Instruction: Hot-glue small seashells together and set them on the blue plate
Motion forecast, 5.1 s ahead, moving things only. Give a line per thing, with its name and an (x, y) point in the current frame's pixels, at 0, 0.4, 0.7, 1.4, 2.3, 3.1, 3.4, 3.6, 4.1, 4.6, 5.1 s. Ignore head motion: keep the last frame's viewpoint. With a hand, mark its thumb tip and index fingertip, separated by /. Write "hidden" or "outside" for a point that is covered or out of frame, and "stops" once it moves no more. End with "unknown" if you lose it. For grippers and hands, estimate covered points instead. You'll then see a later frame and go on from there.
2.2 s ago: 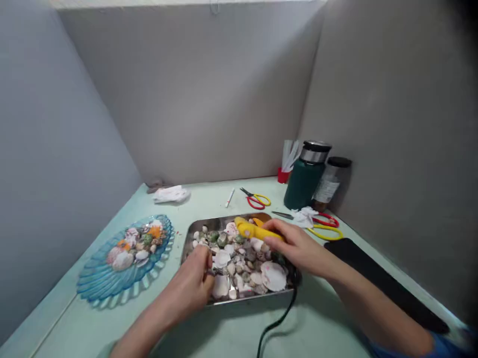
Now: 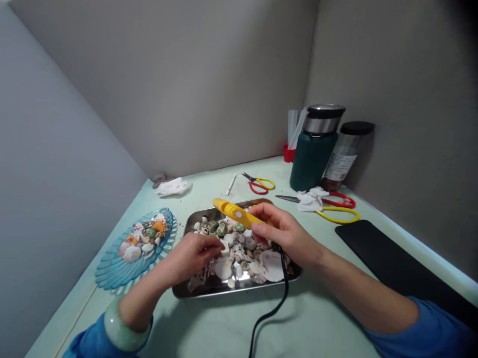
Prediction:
yellow hot glue gun: (239, 213) (239, 214) (239, 214) (248, 198) (246, 204) (260, 194) (270, 190) (261, 199) (243, 208) (250, 223) (244, 231)
white and yellow scallop shell: hidden hidden (199, 249) (208, 260) hidden (200, 238) (199, 229) (202, 231) (201, 234) (198, 233) (197, 237)
left hand: (217, 247)/(225, 252) (204, 264)/(213, 253) (197, 256)/(208, 246) (212, 254)/(211, 262) (217, 271)/(224, 274) (199, 232)/(205, 225) (201, 225)/(202, 225) (202, 227)/(204, 220) (202, 230)/(200, 232) (197, 226)/(199, 230) (196, 226)/(201, 232)
right hand: (250, 225)/(250, 220) (249, 225)/(250, 220) (249, 225)/(250, 220) (262, 209)/(260, 213) (256, 214)/(254, 215) (260, 211)/(264, 221) (259, 210)/(256, 214) (250, 216)/(246, 215) (234, 229)/(236, 232) (241, 245)/(237, 236) (238, 251)/(231, 240)

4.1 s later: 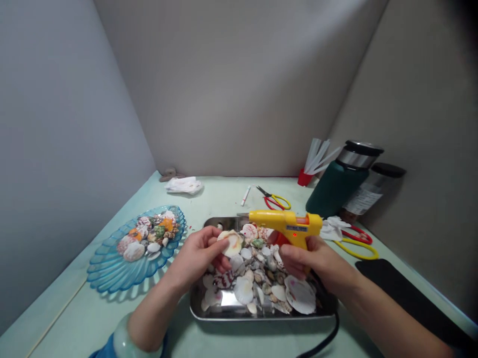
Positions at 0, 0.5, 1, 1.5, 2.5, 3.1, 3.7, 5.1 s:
yellow hot glue gun: (290, 226) (287, 242) (281, 250) (284, 248) (283, 257) (281, 258) (285, 251) (285, 254)
white and yellow scallop shell: (231, 244) (227, 242) (226, 246) (226, 249) (224, 247) (224, 247) stops
left hand: (234, 239)/(227, 241) (228, 234)/(226, 239) (228, 234)/(230, 241) (229, 235)/(230, 245) (226, 232)/(227, 244) (226, 233)/(227, 244) (229, 236)/(227, 248) (229, 237)/(224, 250)
right hand: (281, 246)/(275, 250) (276, 264)/(269, 254) (273, 272)/(263, 257) (274, 271)/(267, 261) (276, 279)/(268, 271) (274, 277)/(266, 267) (275, 271)/(266, 262) (276, 274)/(267, 267)

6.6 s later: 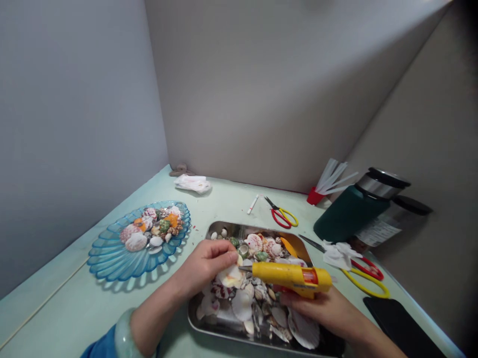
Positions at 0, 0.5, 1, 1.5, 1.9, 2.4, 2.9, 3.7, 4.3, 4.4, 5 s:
white and yellow scallop shell: (232, 271) (232, 258) (231, 254) (232, 259) (232, 259) (231, 255) (233, 264) (231, 256) (233, 264) (233, 265) (230, 258)
left hand: (241, 255)/(233, 268) (236, 243)/(233, 254) (233, 242)/(231, 249) (235, 246)/(232, 253) (237, 246)/(234, 253) (234, 241)/(231, 250) (239, 250)/(236, 257) (234, 241)/(231, 249) (239, 249)/(234, 257) (240, 251)/(234, 259) (236, 244)/(233, 252)
right hand: (282, 299)/(272, 285) (281, 297)/(271, 285) (282, 290)/(273, 280) (281, 287)/(274, 279) (282, 289)/(273, 278) (282, 291)/(273, 283) (282, 289)/(275, 279) (282, 291)/(274, 282) (283, 290)/(275, 279) (282, 288)/(275, 280) (282, 293)/(272, 282)

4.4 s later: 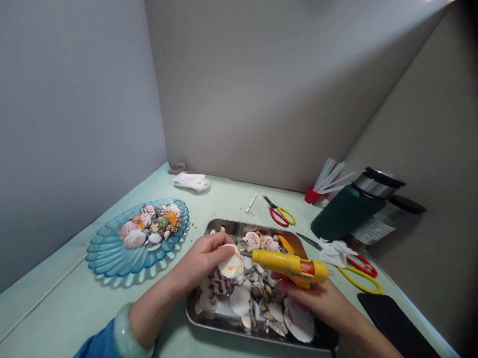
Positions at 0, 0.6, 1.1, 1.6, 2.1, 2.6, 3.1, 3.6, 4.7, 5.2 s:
yellow hot glue gun: (292, 266) (289, 271) (291, 269) (290, 268) (291, 270) (291, 269) (291, 268) (291, 269) (293, 266) (279, 270)
white and yellow scallop shell: (232, 262) (229, 255) (229, 257) (230, 264) (229, 252) (229, 255) (231, 263) (230, 256) (228, 247) (226, 237)
left hand: (238, 248)/(232, 256) (234, 241)/(231, 249) (235, 243)/(233, 251) (237, 250)/(232, 257) (231, 239)/(230, 247) (236, 241)/(231, 250) (238, 250)/(232, 256) (235, 244)/(232, 251) (228, 233)/(224, 243) (229, 231)/(228, 237)
right hand: (279, 284)/(272, 276) (279, 289)/(269, 278) (279, 286)/(271, 279) (279, 286)/(271, 276) (279, 288)/(271, 279) (279, 286)/(271, 279) (279, 286)/(273, 278) (279, 287)/(272, 278) (280, 284)/(273, 275) (286, 281)/(277, 255)

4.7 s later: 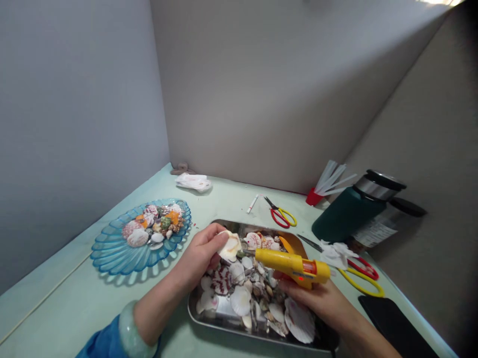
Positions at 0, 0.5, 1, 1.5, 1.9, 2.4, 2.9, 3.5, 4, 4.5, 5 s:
yellow hot glue gun: (294, 266) (280, 265) (273, 272) (332, 295) stops
white and yellow scallop shell: (230, 247) (228, 237) (229, 239) (230, 240) (230, 238) (236, 245) (237, 248) stops
left hand: (230, 233)/(226, 243) (231, 231)/(230, 237) (232, 235)/(232, 240) (231, 234)/(232, 240) (234, 233)/(235, 238) (239, 240)/(241, 239) (245, 248)/(245, 247) (246, 243)/(244, 252) (242, 240)/(242, 248) (244, 243)/(247, 240) (243, 242)/(249, 243)
right hand: (282, 284)/(274, 276) (288, 281)/(279, 256) (273, 291)/(277, 302) (250, 271)/(248, 270) (264, 249)/(261, 253) (260, 244)/(253, 247) (258, 244)/(254, 248) (255, 245)/(254, 249) (254, 241)/(254, 252) stops

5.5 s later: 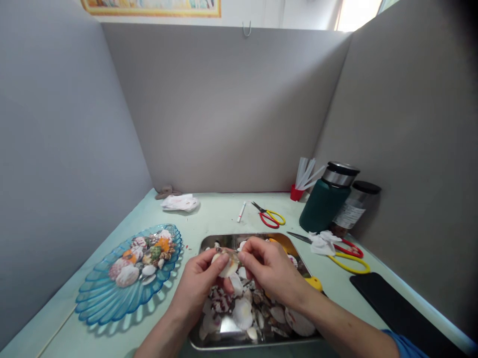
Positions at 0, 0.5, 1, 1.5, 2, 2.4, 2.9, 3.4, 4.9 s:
small brownish seashell: (235, 254) (234, 254) (233, 255) (233, 253) (232, 254) (232, 255) (234, 256) (233, 254) (231, 263)
left hand: (229, 255)/(236, 253) (231, 257)/(236, 252) (228, 257)/(235, 255) (232, 259)/(235, 258) (228, 254)/(230, 259) (225, 254)/(231, 259) (231, 262)/(234, 254) (227, 254)/(233, 257) (228, 254)/(232, 244)
right hand: (242, 254)/(245, 266) (242, 253)/(246, 265) (240, 257)/(246, 269) (240, 253)/(246, 266) (239, 255)/(244, 267) (239, 257)/(243, 267) (241, 253)/(244, 264) (238, 256)/(247, 268) (239, 265)/(235, 268)

